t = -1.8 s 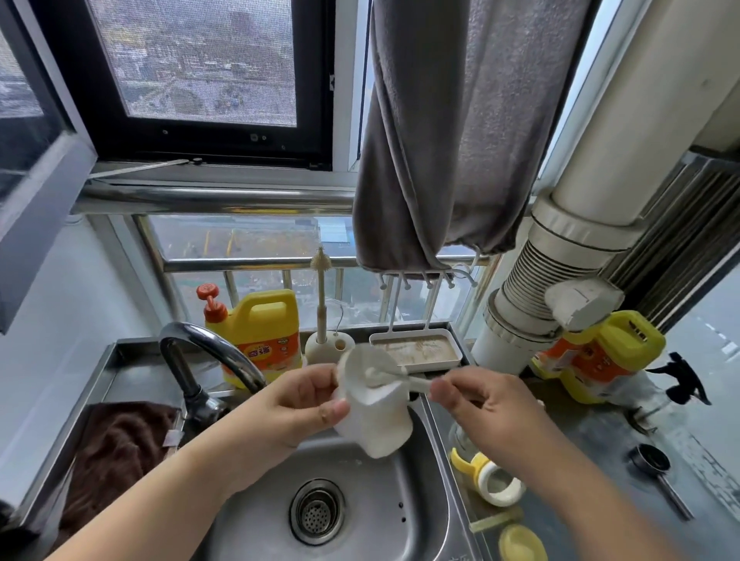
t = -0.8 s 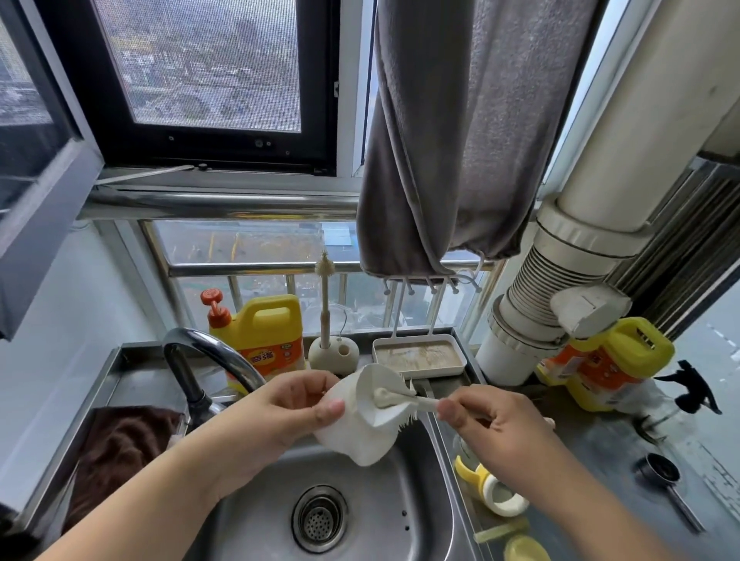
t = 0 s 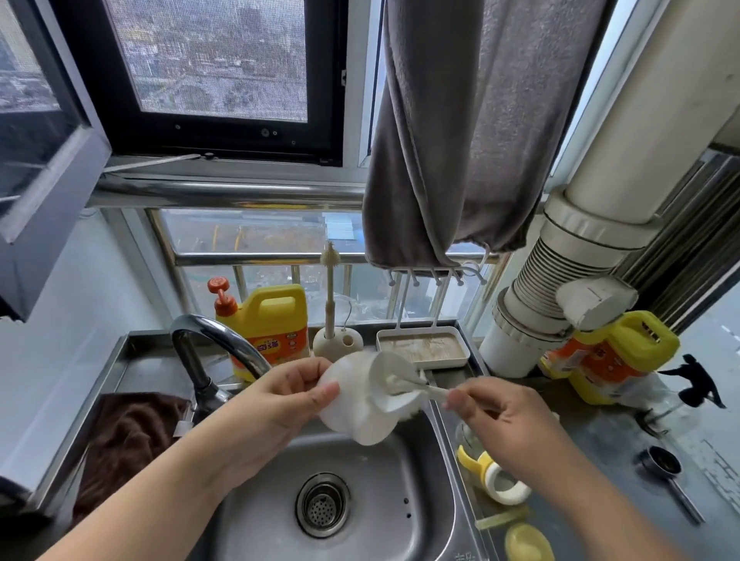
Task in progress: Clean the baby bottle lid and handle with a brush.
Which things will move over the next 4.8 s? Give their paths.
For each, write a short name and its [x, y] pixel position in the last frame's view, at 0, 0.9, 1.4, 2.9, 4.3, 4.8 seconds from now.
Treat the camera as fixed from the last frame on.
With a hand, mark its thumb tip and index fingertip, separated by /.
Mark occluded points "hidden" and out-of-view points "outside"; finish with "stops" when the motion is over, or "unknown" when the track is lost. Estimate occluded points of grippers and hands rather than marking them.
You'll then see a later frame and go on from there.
white baby bottle lid: [358, 399] [381, 404] [355, 436] [344, 409] [353, 416] [329, 432]
white long-handled bottle brush: [439, 394] [467, 391] [412, 425] [401, 406] [397, 440] [394, 462]
left hand: [351, 392]/[353, 391] [364, 429]/[386, 418] [377, 457]/[358, 410] [366, 461]/[368, 366] [360, 446]/[365, 361] [360, 478]/[351, 374]
right hand: [454, 396]/[447, 416] [476, 393]/[471, 408] [412, 419]/[406, 421] [415, 435]/[409, 410] [401, 434]/[377, 450] [394, 457]/[373, 463]

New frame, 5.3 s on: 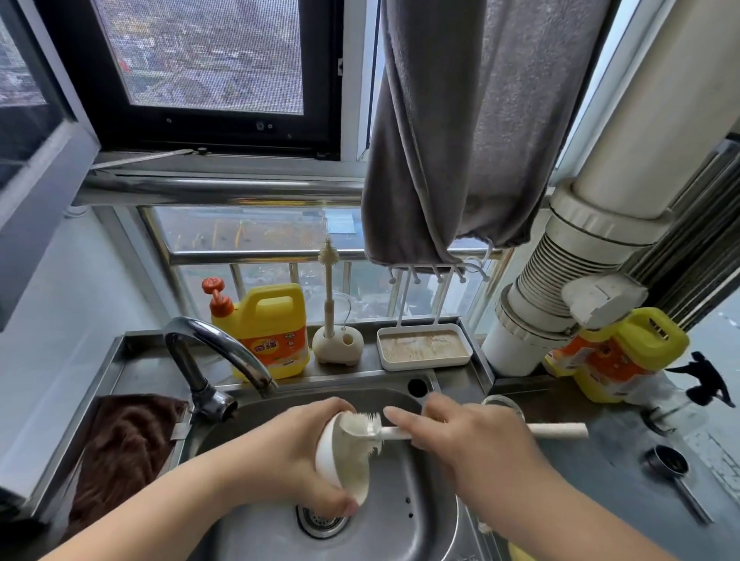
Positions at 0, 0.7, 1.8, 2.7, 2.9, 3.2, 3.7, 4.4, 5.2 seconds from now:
white baby bottle lid: [341, 459] [338, 435] [334, 415] [338, 428] [344, 429] [345, 435] [339, 424] [346, 421] [353, 415]
white long-handled bottle brush: [400, 433] [395, 422] [389, 454] [395, 454] [396, 406] [387, 459] [400, 404] [399, 402] [407, 461]
left hand: [355, 503]/[366, 423] [353, 494]/[361, 384] [361, 472]/[360, 360] [359, 485]/[370, 395] [365, 480]/[373, 403] [367, 492]/[374, 389] [361, 488]/[368, 374] [367, 482]/[369, 362] [376, 461]/[386, 368]
right hand: [430, 468]/[391, 433] [404, 423]/[382, 404] [394, 444]/[373, 441] [413, 455]/[377, 444] [447, 424]/[395, 399] [394, 447]/[358, 436] [433, 441]/[401, 401] [447, 431]/[396, 405] [410, 458]/[376, 458]

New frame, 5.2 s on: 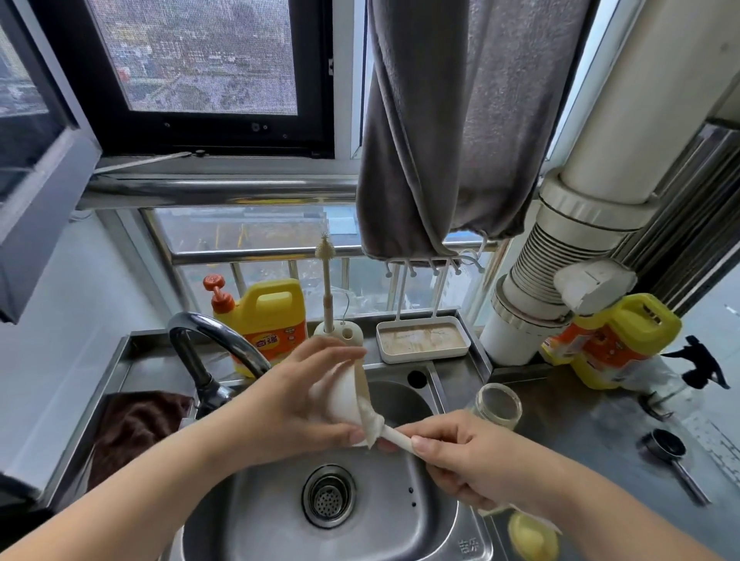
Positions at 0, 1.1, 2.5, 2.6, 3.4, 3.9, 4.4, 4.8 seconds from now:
white baby bottle lid: [347, 397] [350, 405] [341, 392] [350, 383] [354, 410] [344, 409] [340, 402] [343, 399]
white long-handled bottle brush: [400, 440] [397, 444] [393, 437] [395, 425] [398, 417] [388, 453] [389, 408] [391, 405]
left hand: [369, 438]/[378, 352] [372, 458]/[377, 350] [365, 429]/[364, 342] [366, 423]/[365, 334] [369, 461]/[377, 366] [359, 466]/[361, 360] [353, 446]/[359, 351] [354, 447]/[360, 349]
right hand: [403, 437]/[371, 437] [400, 441]/[371, 447] [391, 422]/[364, 439] [391, 419]/[362, 432] [424, 445]/[393, 410] [388, 444]/[374, 463] [399, 413]/[384, 397] [397, 411]/[384, 397]

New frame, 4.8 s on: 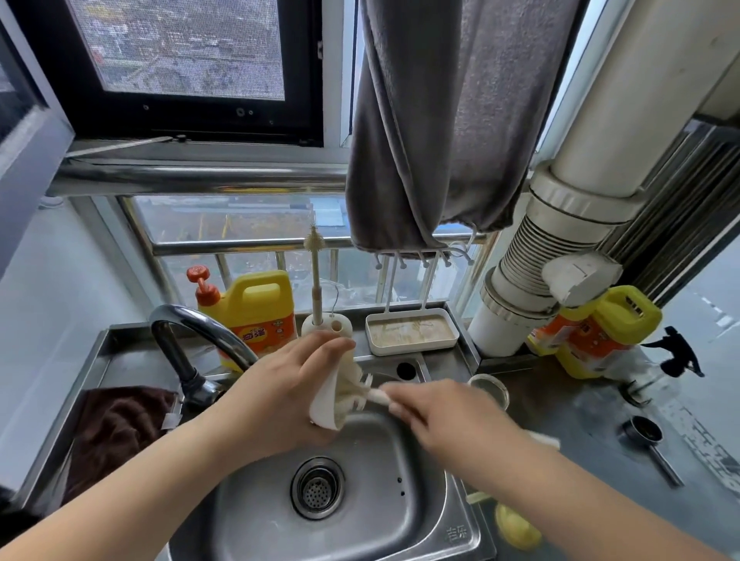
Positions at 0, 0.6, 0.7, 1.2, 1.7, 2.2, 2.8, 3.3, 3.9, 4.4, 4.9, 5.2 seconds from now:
white baby bottle lid: [334, 392] [338, 372] [341, 374] [333, 393] [341, 406] [353, 410] [362, 390] [349, 404] [337, 408] [340, 389] [336, 396] [334, 391]
white long-handled bottle brush: [383, 398] [383, 413] [383, 416] [387, 436] [385, 432] [403, 394] [407, 436] [404, 451] [388, 397] [394, 439] [388, 390] [387, 436]
left hand: [346, 440]/[351, 342] [359, 402]/[353, 325] [355, 403]/[360, 321] [355, 445]/[361, 366] [356, 458]/[376, 363] [368, 462]/[388, 363] [378, 425]/[384, 336] [367, 461]/[381, 366] [360, 464]/[369, 360] [374, 440]/[376, 331] [351, 454]/[372, 355] [359, 423]/[363, 341]
right hand: [389, 404]/[375, 390] [381, 404]/[357, 423] [380, 406]/[353, 427] [387, 431]/[360, 434] [391, 428]/[381, 429] [447, 407]/[410, 399] [405, 425]/[373, 448] [404, 446]/[380, 458] [454, 472]/[404, 403] [392, 430]/[369, 451] [417, 409]/[386, 381] [382, 421]/[382, 454]

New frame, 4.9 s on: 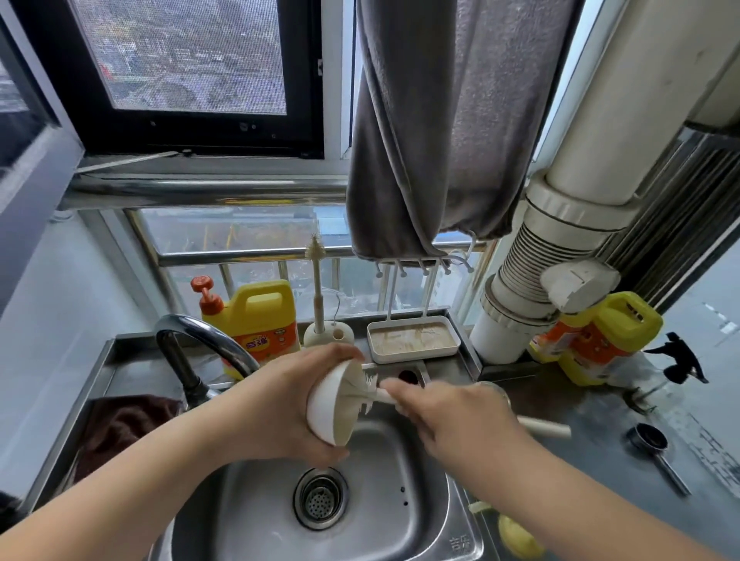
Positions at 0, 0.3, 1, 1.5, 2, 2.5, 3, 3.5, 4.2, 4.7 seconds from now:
white baby bottle lid: [335, 403] [333, 398] [341, 414] [339, 411] [340, 411] [339, 399] [330, 420] [332, 428] [333, 413] [348, 395]
white long-handled bottle brush: [387, 397] [385, 442] [390, 454] [377, 442] [393, 388] [391, 440] [386, 463] [386, 412] [388, 392] [391, 440]
left hand: [350, 460]/[370, 362] [357, 429]/[361, 348] [357, 468]/[373, 374] [355, 466]/[374, 364] [357, 466]/[370, 368] [362, 429]/[358, 345] [350, 485]/[367, 366] [344, 479]/[366, 388] [348, 470]/[366, 369] [362, 431]/[366, 343]
right hand: [416, 415]/[384, 388] [380, 427]/[379, 459] [392, 448]/[368, 452] [380, 428]/[366, 445] [438, 405]/[395, 386] [380, 420]/[361, 450] [382, 457]/[371, 489] [400, 436]/[389, 416] [409, 425]/[392, 393] [386, 424]/[393, 459]

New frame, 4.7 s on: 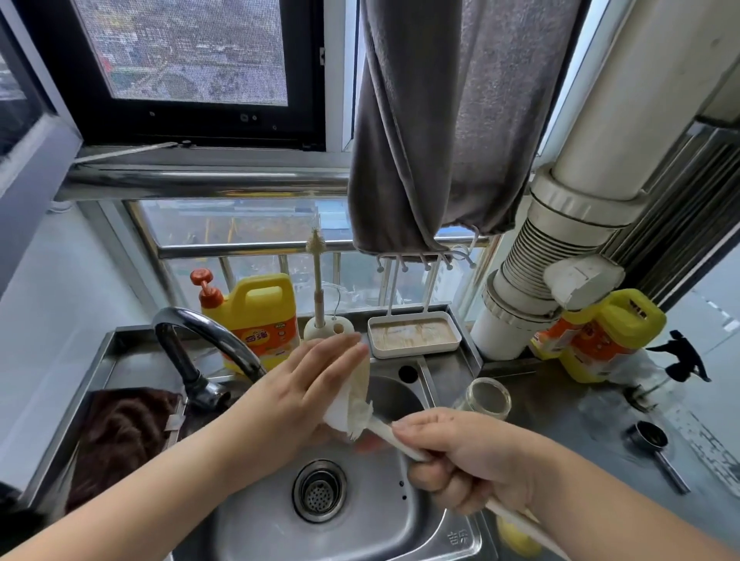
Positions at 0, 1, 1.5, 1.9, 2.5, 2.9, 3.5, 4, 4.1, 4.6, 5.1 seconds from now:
white baby bottle lid: [348, 391] [339, 451] [334, 416] [339, 405] [340, 406] [347, 394] [339, 409] [333, 413] [337, 429] [333, 396] [340, 402]
white long-handled bottle brush: [391, 436] [381, 453] [386, 406] [379, 453] [377, 447] [390, 432] [389, 440] [380, 427] [376, 452] [390, 380] [388, 433]
left hand: [362, 427]/[366, 338] [360, 496]/[380, 415] [354, 458]/[371, 384] [357, 459]/[377, 359] [354, 445]/[373, 361] [354, 416]/[371, 335] [370, 428]/[379, 383] [349, 466]/[371, 387] [345, 478]/[376, 378] [356, 450]/[371, 356] [361, 458]/[372, 340]
right hand: [386, 420]/[393, 456] [378, 449]/[373, 441] [391, 422]/[391, 399] [375, 443]/[373, 466] [375, 436]/[377, 470] [383, 414]/[393, 459] [386, 434]/[372, 460] [384, 419]/[390, 436] [376, 439]/[378, 470] [407, 391]/[402, 387] [381, 416]/[394, 464]

